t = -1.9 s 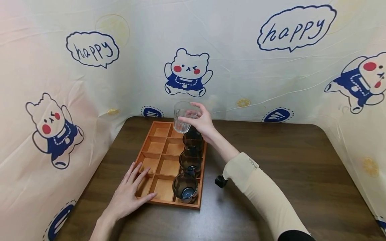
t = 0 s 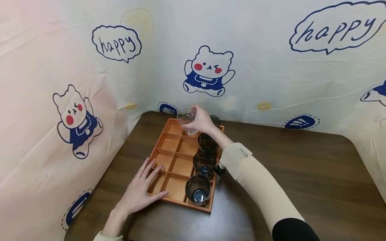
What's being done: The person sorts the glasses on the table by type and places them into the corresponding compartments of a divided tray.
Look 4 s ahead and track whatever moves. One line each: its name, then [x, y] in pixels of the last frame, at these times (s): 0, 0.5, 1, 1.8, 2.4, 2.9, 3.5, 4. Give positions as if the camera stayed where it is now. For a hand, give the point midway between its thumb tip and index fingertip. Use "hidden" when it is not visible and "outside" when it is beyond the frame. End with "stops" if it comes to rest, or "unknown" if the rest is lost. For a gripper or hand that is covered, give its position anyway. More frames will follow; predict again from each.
right hand: [181, 117] [182, 122] [184, 126] [184, 125] [184, 123] [184, 122] [182, 119] unknown

